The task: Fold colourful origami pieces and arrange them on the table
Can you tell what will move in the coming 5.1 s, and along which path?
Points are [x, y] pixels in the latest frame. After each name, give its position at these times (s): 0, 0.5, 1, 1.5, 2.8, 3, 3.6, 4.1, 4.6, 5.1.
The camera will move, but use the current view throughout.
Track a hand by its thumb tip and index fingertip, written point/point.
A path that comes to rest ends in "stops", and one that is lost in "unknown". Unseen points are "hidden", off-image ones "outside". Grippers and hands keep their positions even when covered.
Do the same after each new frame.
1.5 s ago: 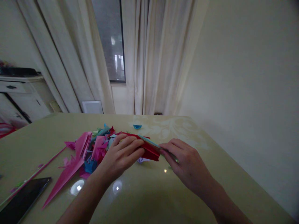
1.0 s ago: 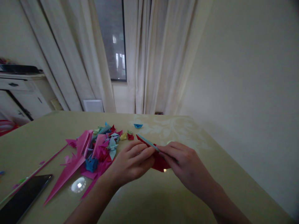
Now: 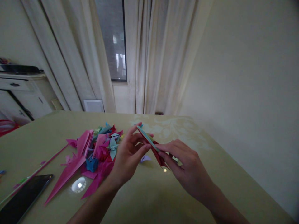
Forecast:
stack of red and light blue paper planes: [152, 146] [150, 145] [153, 147] [157, 152] [156, 148] [156, 148] [155, 149] [157, 143] stops
red paper crane: [107, 164] [107, 164] [107, 164] [107, 164] [107, 164] [107, 164] [120, 150] [132, 141] [134, 143] [145, 215]
magenta paper crane: hidden hidden hidden hidden [121, 147] [121, 144] [130, 156] stops
left hand: [151, 144]/[143, 124] [140, 135]/[143, 135] [139, 136]/[144, 136] [146, 146]/[149, 142] [124, 138]/[127, 139] [123, 136]/[126, 137] [116, 154]/[118, 152] [127, 143]/[132, 126] [128, 139]/[134, 127] [142, 175]/[145, 170]
right hand: [161, 153]/[154, 148] [161, 153]/[154, 147] [161, 153]/[156, 143] [154, 159]/[151, 148] [157, 153]/[153, 146] [157, 153]/[154, 147] [157, 154]/[153, 149] [162, 148]/[158, 147] [163, 146]/[160, 148] [162, 147]/[159, 150]

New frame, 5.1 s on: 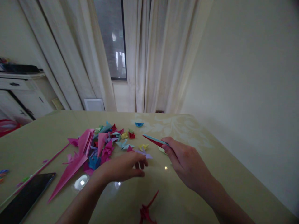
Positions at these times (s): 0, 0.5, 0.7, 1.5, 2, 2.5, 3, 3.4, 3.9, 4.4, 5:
stack of red and light blue paper planes: [156, 141] [158, 140] [159, 140] [155, 147] [153, 146] [154, 147] [153, 150] [153, 149] [154, 147] [154, 148] [160, 145]
red paper crane: [147, 212] [144, 199] [147, 162] [143, 153] [145, 151] [142, 153] [141, 155] [142, 156] [141, 154] [142, 155] [145, 140]
left hand: [143, 173]/[147, 168] [151, 190]/[155, 193] [148, 150]/[148, 153] [140, 145]/[146, 132] [144, 142]/[148, 136] [142, 142]/[145, 141] [144, 144]/[147, 143] [143, 145]/[146, 143] [141, 144]/[146, 140] [141, 144]/[147, 141] [144, 140]/[146, 134]
right hand: [163, 145]/[161, 148] [165, 144]/[163, 147] [166, 145]/[163, 148] [161, 150]/[157, 150] [162, 151]/[156, 148] [164, 152]/[157, 149] [163, 154]/[156, 151] [162, 153]/[156, 151] [162, 150]/[155, 149] [162, 150]/[156, 150] [164, 147]/[159, 152]

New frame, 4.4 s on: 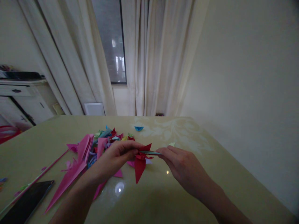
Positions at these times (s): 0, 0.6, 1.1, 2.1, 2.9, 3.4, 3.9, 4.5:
stack of red and light blue paper planes: [153, 153] [159, 150] [157, 153] [159, 158] [166, 151] [168, 128] [175, 135] [165, 144]
red paper crane: [141, 162] [144, 146] [146, 148] [150, 164] [151, 158] [152, 146] [163, 159] [168, 174]
left hand: [140, 150]/[147, 146] [143, 146]/[145, 140] [144, 149]/[146, 143] [148, 164]/[151, 161] [149, 157]/[152, 152] [152, 150]/[151, 145] [163, 162]/[164, 157] [167, 177]/[168, 172]
right hand: [161, 156]/[156, 156] [163, 153]/[158, 158] [163, 155]/[162, 163] [164, 158]/[160, 163] [171, 148]/[171, 153] [178, 137]/[182, 123] [165, 142]/[168, 147] [161, 154]/[162, 153]

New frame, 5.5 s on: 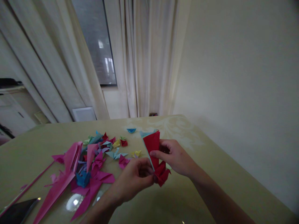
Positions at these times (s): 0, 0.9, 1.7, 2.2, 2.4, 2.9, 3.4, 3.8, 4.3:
stack of red and light blue paper planes: [152, 144] [138, 138] [143, 157] [177, 218] [171, 220] stops
red paper crane: [161, 174] [151, 157] [189, 149] [212, 167] stops
magenta paper crane: [123, 162] [123, 162] [123, 162] [123, 162] [123, 162] [124, 161] [125, 159] [126, 158] [178, 181]
pale green paper pinwheel: [167, 156] [167, 156] [167, 156] [167, 156] [167, 156] [153, 146] stops
left hand: [162, 180]/[161, 176] [154, 160]/[152, 156] [147, 165]/[147, 159] [165, 220]/[169, 211] [148, 172]/[149, 173] [125, 165]/[128, 166] [119, 159]/[121, 158] [125, 155]/[127, 154] [131, 172]/[132, 161]
right hand: [151, 153]/[152, 155] [152, 155]/[152, 147] [191, 149]/[186, 145] [209, 157]/[206, 150] [176, 151]/[177, 146] [152, 139]/[153, 133] [167, 185]/[164, 172] [163, 187]/[160, 174] [180, 177]/[179, 177]

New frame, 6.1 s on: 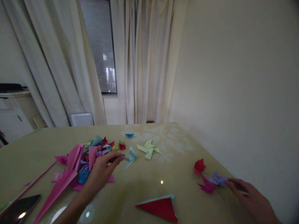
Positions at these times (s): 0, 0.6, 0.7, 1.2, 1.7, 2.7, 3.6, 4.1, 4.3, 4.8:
lavender paper crane: [199, 184] [219, 179] stops
light blue paper crane: [131, 157] [174, 182] [187, 175] [213, 176] [209, 171] stops
small yellow paper crane: [134, 156] [134, 156] [134, 156] [134, 159] [140, 177] [153, 136] [162, 136] stops
small blue paper boat: [129, 135] [129, 135] [129, 135] [129, 135] [129, 135] [129, 135] [136, 142] [140, 158] stops
small red origami piece: [122, 147] [122, 147] [122, 147] [122, 147] [122, 147] [129, 151] [135, 161] stops
small pale green origami piece: [121, 142] [121, 142] [121, 142] [121, 142] [121, 142] [121, 142] [124, 145] [135, 152] stops
magenta paper crane: hidden hidden hidden hidden [99, 160] [99, 160] [99, 160] [112, 158] [118, 158] [134, 156]
left hand: [124, 157]/[125, 157] [147, 173]/[147, 176] [138, 165]/[140, 162] [135, 161]/[137, 156] [144, 181]/[145, 172] [129, 154]/[129, 152] [122, 150]/[126, 143] [117, 151]/[120, 147] [100, 155]/[103, 155] [135, 149]/[135, 151]

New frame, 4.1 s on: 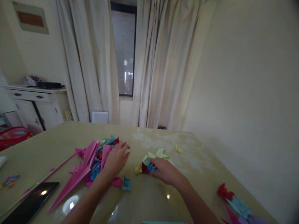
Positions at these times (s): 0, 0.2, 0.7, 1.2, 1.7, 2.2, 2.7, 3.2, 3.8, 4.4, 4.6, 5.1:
stack of red and light blue paper planes: [164, 223] [164, 223] [164, 223] [164, 223] [164, 223] [164, 223] [164, 223] [164, 223] outside [156, 166] [154, 168] [149, 163]
magenta paper crane: [123, 161] [129, 162] [147, 164] [208, 167] [206, 195] stops
lavender paper crane: [117, 152] [117, 152] [117, 152] [125, 150] [136, 148] [190, 163] [190, 165] [191, 168] stops
small pink paper plane: [106, 153] [106, 153] [106, 153] [108, 155] [110, 156] [113, 158] [122, 144] [163, 163] [178, 155] [169, 153] [170, 152] [170, 156]
left hand: [127, 153]/[131, 149] [112, 154]/[114, 154] [147, 156]/[147, 158] [112, 155]/[115, 155] [133, 148]/[134, 150] [118, 149]/[119, 149] [120, 146]/[120, 149] [156, 170]/[156, 173] outside [152, 174]/[153, 158] [147, 168]/[150, 149] [140, 163]/[144, 140]
right hand: [153, 170]/[149, 165] [152, 164]/[150, 160] [147, 165]/[145, 160] [204, 155]/[213, 167] [166, 156]/[166, 155] [187, 158]/[189, 165] [176, 154]/[179, 156] [159, 165]/[160, 167] [179, 150]/[176, 153] [183, 152]/[178, 152] [184, 153]/[179, 153] [185, 153]/[180, 155]

